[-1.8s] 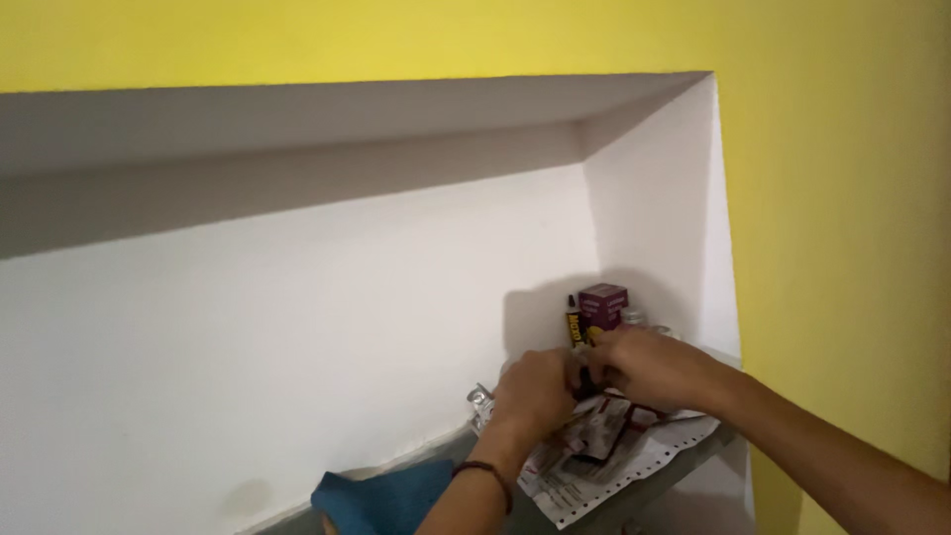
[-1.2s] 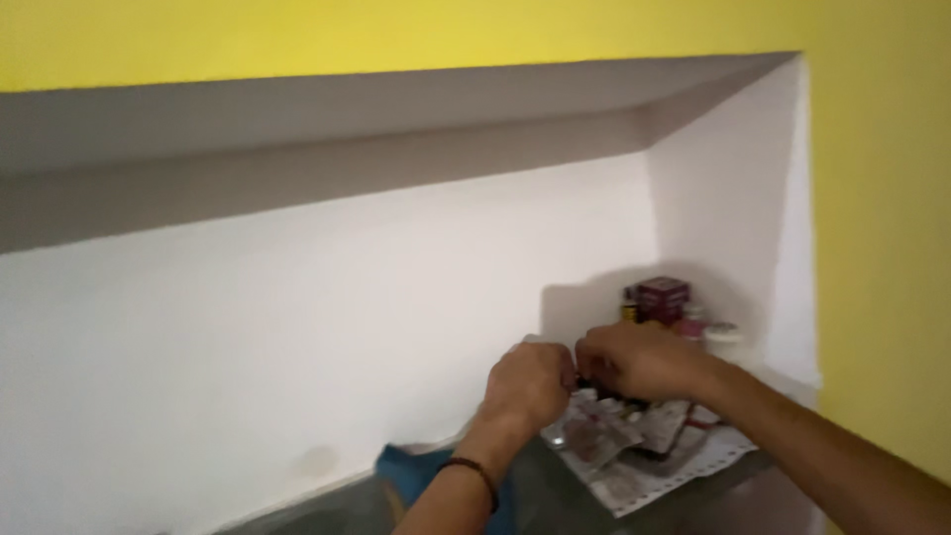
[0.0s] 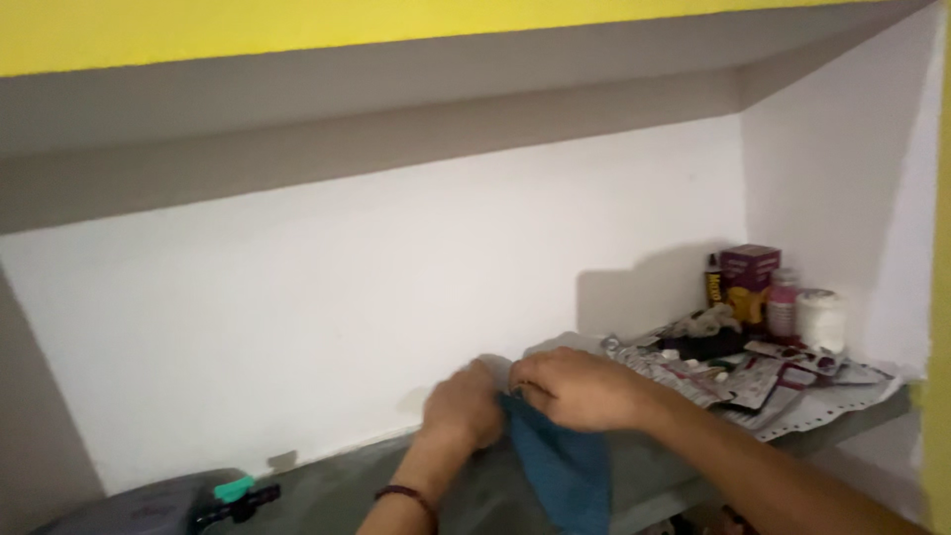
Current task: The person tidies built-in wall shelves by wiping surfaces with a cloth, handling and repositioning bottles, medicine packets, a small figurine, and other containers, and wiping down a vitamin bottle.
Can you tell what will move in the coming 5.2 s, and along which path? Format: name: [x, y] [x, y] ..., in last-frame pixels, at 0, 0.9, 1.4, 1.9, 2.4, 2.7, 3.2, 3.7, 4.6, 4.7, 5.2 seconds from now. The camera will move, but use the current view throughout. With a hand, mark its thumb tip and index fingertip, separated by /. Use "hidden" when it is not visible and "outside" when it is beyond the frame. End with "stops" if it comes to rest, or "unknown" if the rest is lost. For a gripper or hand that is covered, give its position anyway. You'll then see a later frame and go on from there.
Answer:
red and gold makeup brush: hidden [760, 253] [771, 300] [768, 302] [779, 295] stops
black and green plastic valve: [238, 501] [238, 501] [238, 501] [238, 501] [238, 501] [238, 501] [238, 501] [324, 534] [572, 346] [613, 326] [708, 316]
left hand: [490, 398]/[479, 377] [722, 310]/[699, 265] [746, 337]/[728, 304] [735, 338]/[724, 303] [569, 324]/[565, 318] [388, 421]/[390, 398] [212, 491]/[221, 473] [273, 530]/[288, 521] [566, 322]/[561, 308] [597, 305]/[594, 293] [667, 309]/[664, 291]
right hand: [522, 395]/[515, 393] [754, 249]/[760, 210] [759, 269]/[759, 255] [757, 261]/[764, 253] [577, 305]/[576, 309] [451, 384]/[450, 383] [422, 408]/[422, 402] [499, 399]/[497, 394] [591, 366]/[569, 322] [617, 345]/[607, 307] [735, 320]/[726, 304]

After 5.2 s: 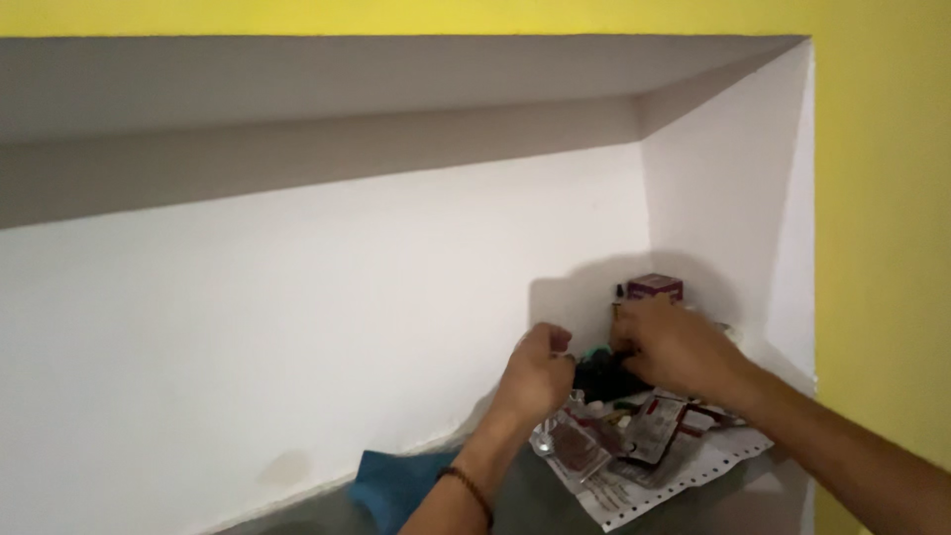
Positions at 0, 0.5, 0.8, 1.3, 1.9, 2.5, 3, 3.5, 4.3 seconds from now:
blue cloth: [401, 487] [401, 487] [401, 487] outside outside outside outside outside [495, 499]
black and green plastic valve: [602, 364] [600, 376] [613, 396] stops
grey glasses case: outside outside outside outside outside outside outside outside [299, 515]
left hand: [564, 356]/[564, 335] [561, 376]/[567, 352] [561, 367]/[571, 346] [388, 447]/[404, 432] outside outside outside outside outside/[266, 518]
right hand: [630, 366]/[622, 349] [634, 384]/[620, 366] [597, 369]/[590, 356] [424, 533]/[444, 479] outside outside outside outside [448, 510]/[468, 459]

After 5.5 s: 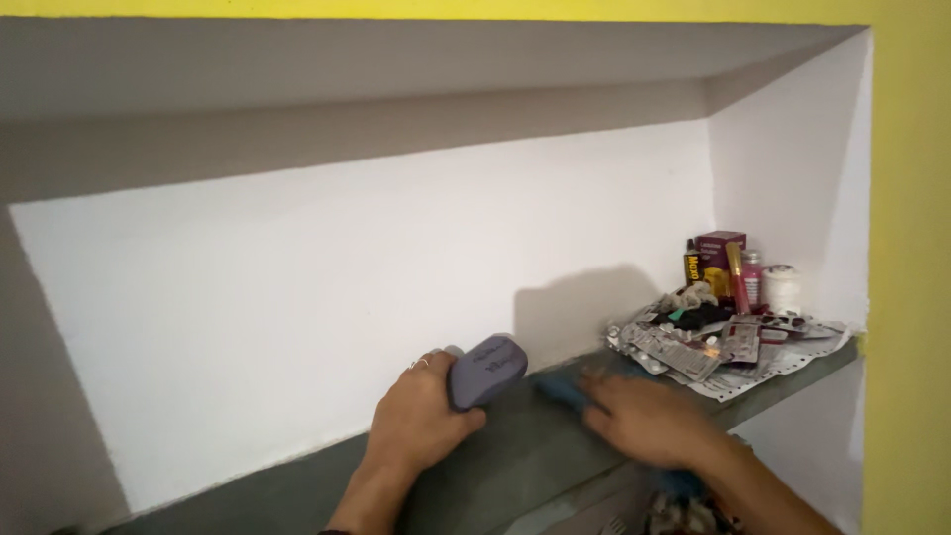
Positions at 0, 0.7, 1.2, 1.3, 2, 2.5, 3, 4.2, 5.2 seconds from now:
blue cloth: [612, 413] [607, 455] [565, 513] [574, 523] outside outside outside outside outside
grey glasses case: [481, 373] [489, 380] [506, 389] [511, 386] [877, 469] outside outside outside outside
left hand: [475, 416]/[458, 365] [485, 422]/[466, 372] [505, 430]/[485, 378] [507, 429]/[486, 377] outside/[804, 441] outside outside outside outside
right hand: [599, 419]/[590, 383] [621, 461]/[594, 430] [563, 519]/[542, 485] [583, 521]/[548, 487] [887, 473]/[871, 472] outside outside outside outside

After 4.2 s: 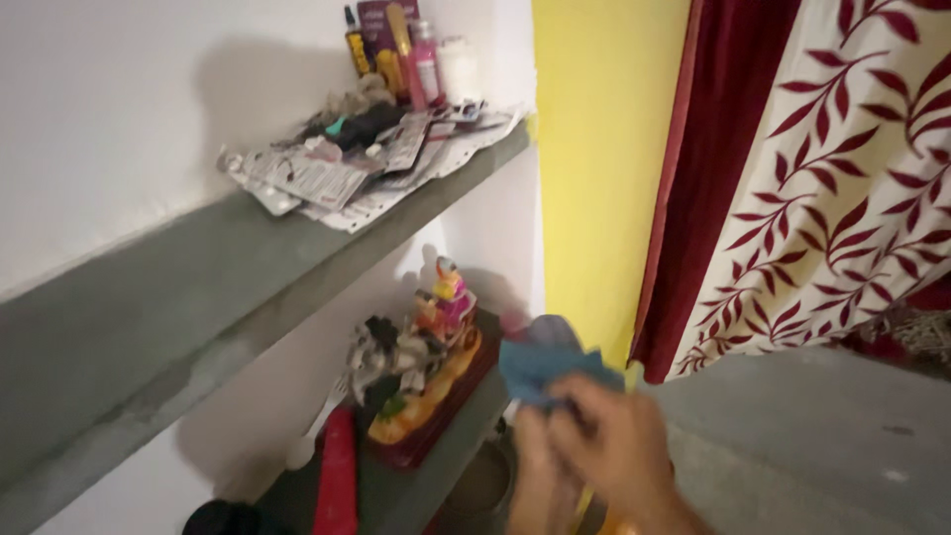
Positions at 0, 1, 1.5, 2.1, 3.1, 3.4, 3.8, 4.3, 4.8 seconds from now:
blue cloth: [553, 372] [570, 316] [566, 293] [585, 392] [524, 458] [501, 471] [467, 489] hidden hidden
grey glasses case: [550, 357] [570, 400] [580, 389] [557, 379] [507, 499] [505, 492] [543, 445] [548, 213] [43, 145]
left hand: [541, 377]/[573, 367] [534, 360]/[551, 344] [549, 364]/[580, 354] [553, 375]/[549, 367] [508, 496]/[504, 502] [509, 502]/[500, 513] [540, 419]/[534, 424] [571, 154]/[519, 184] [28, 187]/outside
right hand: [562, 415]/[556, 392] [584, 331]/[577, 329] [580, 313]/[579, 296] [595, 378]/[592, 384] [529, 446]/[524, 442] [519, 460]/[505, 460] [545, 367]/[541, 379] [607, 4]/[561, 119] [131, 137]/[128, 100]

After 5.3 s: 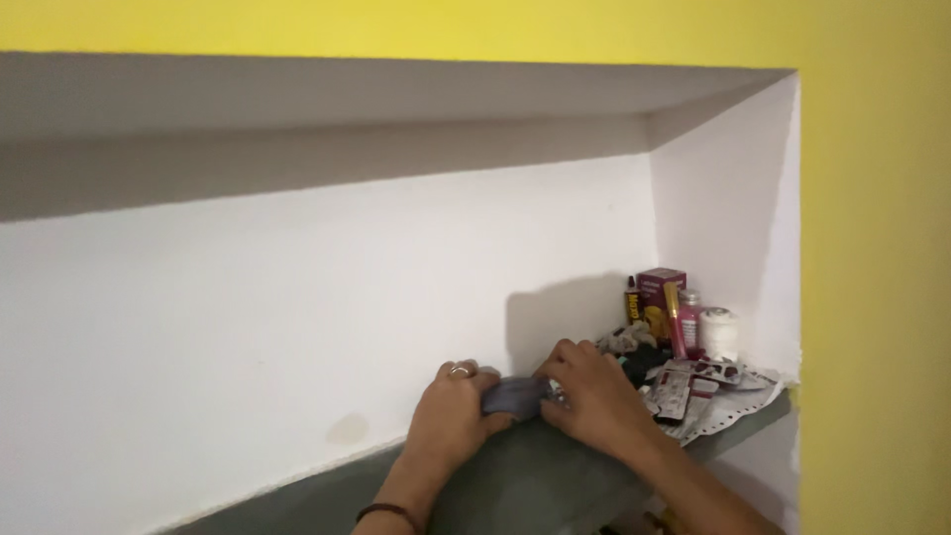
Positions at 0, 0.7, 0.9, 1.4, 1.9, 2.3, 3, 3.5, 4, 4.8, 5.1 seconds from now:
grey glasses case: [513, 397] [532, 388] [534, 396] [524, 413] stops
left hand: [505, 425]/[496, 382] [535, 407]/[512, 372] [526, 392]/[512, 371] [487, 448]/[490, 431] outside outside outside outside outside outside outside
right hand: [546, 406]/[543, 383] [558, 378]/[555, 367] [559, 373]/[559, 366] [509, 426]/[513, 412] outside/[363, 508] outside outside outside outside outside outside

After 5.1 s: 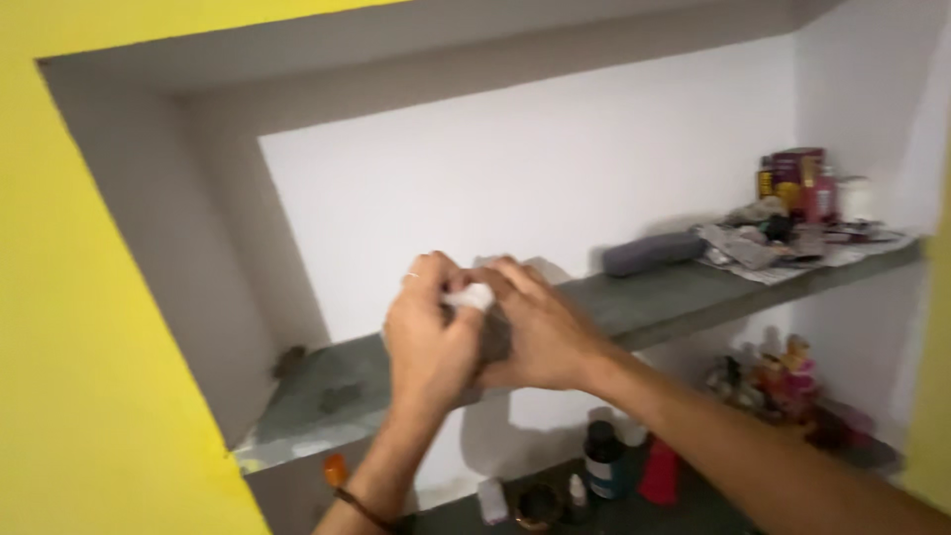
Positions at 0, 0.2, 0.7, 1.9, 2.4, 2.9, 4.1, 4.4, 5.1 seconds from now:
knotted clear plastic bag with brown contents: [475, 327] [373, 343] [317, 344] [298, 360] stops
clear oil bottle with orange cap: [345, 508] [345, 508] [345, 508] [345, 508] [337, 534] [412, 522] [431, 301] [310, 290] [211, 330]
left hand: [468, 301]/[454, 295] [360, 321]/[345, 308] [307, 350]/[297, 327] [317, 468]/[312, 435] outside [426, 520]/[399, 494] [424, 276]/[390, 270] [306, 261]/[268, 273] [225, 323]/[151, 303]
right hand: [470, 394]/[459, 278] [372, 393]/[379, 295] [329, 367]/[329, 321] [376, 489]/[350, 475] [412, 524]/[391, 519] [489, 506]/[463, 484] [456, 298]/[446, 219] [366, 374]/[349, 273] [275, 414]/[283, 376]

